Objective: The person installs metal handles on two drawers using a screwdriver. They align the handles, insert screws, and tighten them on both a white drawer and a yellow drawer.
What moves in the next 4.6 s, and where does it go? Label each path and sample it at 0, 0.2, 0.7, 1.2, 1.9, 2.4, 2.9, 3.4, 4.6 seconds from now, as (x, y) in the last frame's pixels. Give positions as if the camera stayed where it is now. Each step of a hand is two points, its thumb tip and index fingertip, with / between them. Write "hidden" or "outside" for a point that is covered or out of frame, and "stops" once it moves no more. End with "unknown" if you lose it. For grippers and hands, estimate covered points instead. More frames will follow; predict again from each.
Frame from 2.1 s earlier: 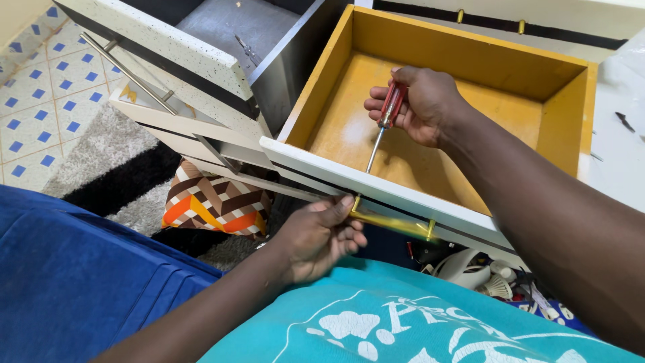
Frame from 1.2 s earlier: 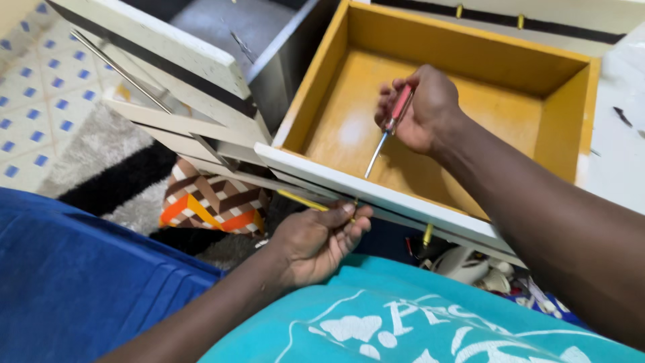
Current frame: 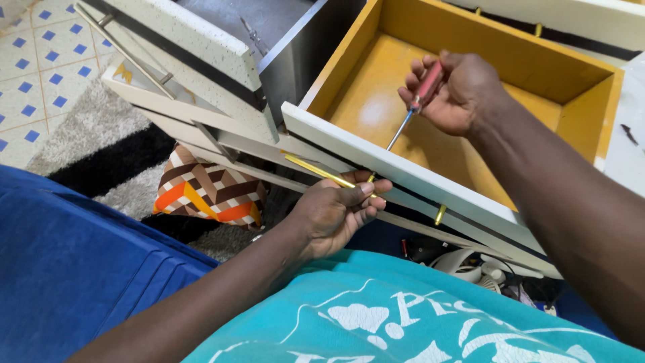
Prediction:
gold bar handle: (326, 175) (333, 180) (378, 207) (344, 171) (367, 190) (388, 196) (371, 185) (366, 194) (392, 194)
left hand: (365, 184)/(372, 178) (362, 180)/(373, 181) (378, 180)/(381, 206) (354, 198)/(364, 197) (387, 198)/(379, 210) (361, 173)/(382, 188) (389, 189)/(380, 202) (360, 178)/(371, 190) (374, 197)/(382, 188)

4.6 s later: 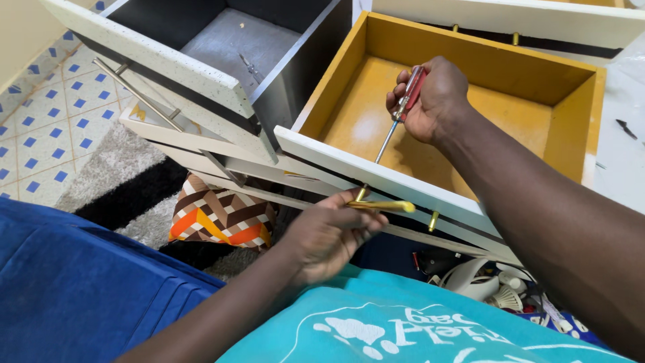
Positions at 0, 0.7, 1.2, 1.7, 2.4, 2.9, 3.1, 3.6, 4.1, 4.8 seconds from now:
gold bar handle: (381, 206) (362, 206) (362, 215) (370, 205) (325, 188) (337, 204) (382, 219) (407, 235) (363, 209) (378, 219)
left hand: (363, 209)/(371, 200) (351, 191)/(363, 202) (372, 203)/(358, 223) (352, 195)/(359, 209) (360, 193)/(357, 212) (344, 214)/(367, 217) (368, 238)/(334, 216) (361, 193)/(368, 201) (376, 229)/(368, 202) (367, 200)/(366, 194)
right hand: (424, 69)/(415, 71) (423, 69)/(415, 70) (421, 79)/(420, 74) (420, 79)/(418, 77) (420, 79)/(418, 76) (421, 79)/(418, 77) (423, 78)/(419, 76) (421, 75)/(418, 73) (425, 76)/(424, 76) (420, 54)/(403, 75)

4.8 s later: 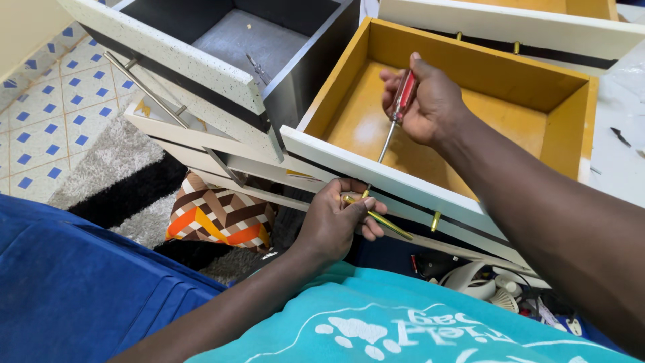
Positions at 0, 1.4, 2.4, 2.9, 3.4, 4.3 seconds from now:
red-handled screwdriver: (395, 118) (406, 124) (468, 76) hidden hidden hidden
gold bar handle: (378, 218) (383, 220) (352, 76) (370, 97) (382, 146) (370, 145)
left hand: (368, 198)/(367, 192) (367, 197)/(367, 194) (297, 29)/(310, 27) (277, 69)/(292, 69) (125, 122)/(148, 125) (131, 66)/(141, 74)
right hand: (422, 59)/(405, 79) (426, 69)/(421, 83) (417, 10)/(414, 10) (399, 108)/(406, 111) (393, 150)/(401, 146) (412, 67)/(412, 60)

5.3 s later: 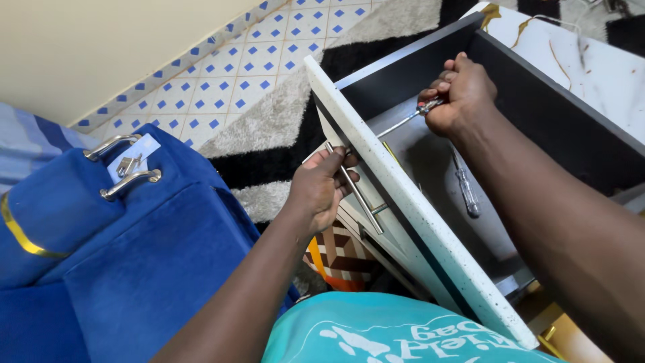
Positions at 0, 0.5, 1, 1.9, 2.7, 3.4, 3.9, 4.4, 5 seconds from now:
red-handled screwdriver: (421, 110) (415, 109) (416, 108) (417, 119) (420, 125) (422, 133) (419, 139) (419, 149) (419, 148)
silver bar handle: (354, 188) (356, 183) (357, 179) (358, 185) (363, 186) (360, 180) (360, 175) (354, 167) (351, 158)
left hand: (340, 148)/(347, 153) (345, 144)/(349, 149) (345, 140)/(350, 145) (347, 145)/(360, 153) (347, 144)/(359, 159) (367, 154)/(372, 171) (367, 157)/(372, 167) (365, 154)/(368, 162) (364, 149)/(365, 159)
right hand: (463, 51)/(452, 64) (455, 54)/(446, 67) (457, 50)/(447, 63) (454, 73)/(456, 87) (421, 103)/(427, 131) (428, 134)/(417, 134) (426, 134)/(418, 140) (427, 145)/(421, 151) (429, 149)/(418, 151)

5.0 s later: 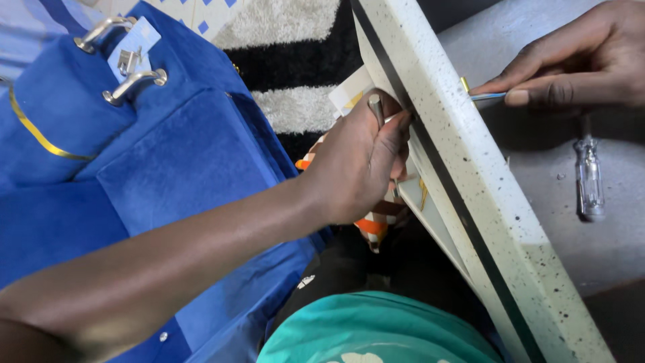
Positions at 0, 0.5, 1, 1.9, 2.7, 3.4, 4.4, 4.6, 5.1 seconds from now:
red-handled screwdriver: (496, 97) (499, 96) (496, 99) (483, 106) (476, 96) (469, 97) (451, 101) (455, 106) (451, 103)
silver bar handle: (381, 126) (393, 181) (397, 188) (382, 189) (400, 195) (331, 65) (339, 118) (341, 120) (369, 172)
left hand: (403, 117)/(403, 127) (409, 113)/(414, 157) (406, 116)/(420, 146) (390, 114)/(424, 160) (392, 168)/(373, 102) (381, 143)/(372, 156) (368, 128)/(404, 133) (367, 176)/(313, 103) (382, 158)/(391, 168)
right hand: (514, 101)/(493, 101) (521, 97)/(500, 93) (526, 98)/(503, 95) (521, 104)/(488, 95) (512, 93)/(485, 83) (511, 88)/(485, 81) (507, 96)/(476, 88) (505, 98)/(470, 90) (501, 94)/(464, 90)

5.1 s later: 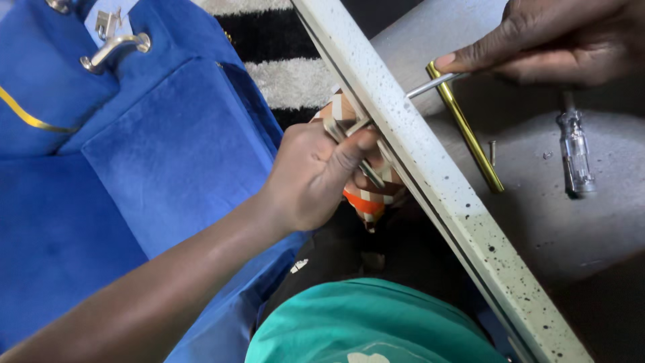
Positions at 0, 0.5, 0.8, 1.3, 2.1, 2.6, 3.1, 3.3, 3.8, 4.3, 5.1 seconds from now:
red-handled screwdriver: (448, 78) (453, 71) (453, 75) (430, 56) (412, 28) (429, 32) (331, 37) (328, 39) (322, 36) (311, 35) (325, 27)
silver bar handle: (353, 153) (334, 154) (288, 78) (327, 131) (302, 120) (309, 103) (347, 140) (349, 143) (318, 155) (303, 118) (297, 101)
grey drawer with speckled white front: (544, 153) (544, 153) (544, 153) (544, 153) (544, 153) (495, 140) (488, 145) (500, 149) (507, 145) (524, 142) (547, 119)
left hand: (366, 138)/(379, 150) (324, 120)/(387, 125) (342, 127)/(344, 185) (309, 124)/(330, 98) (315, 129)/(315, 118) (318, 119)/(317, 129) (290, 97)/(313, 103) (284, 104)/(308, 94) (301, 142)/(292, 89) (294, 123)/(290, 104) (299, 137)/(281, 78)
right hand: (504, 68)/(463, 63) (500, 63)/(467, 55) (501, 71)/(462, 60) (472, 59)/(427, 59) (430, 47)/(415, 23) (373, 69)/(373, 84) (343, 121)/(345, 108) (344, 123)/(340, 113) (323, 113)/(327, 95) (301, 90)/(315, 98) (322, 70)/(345, 78)

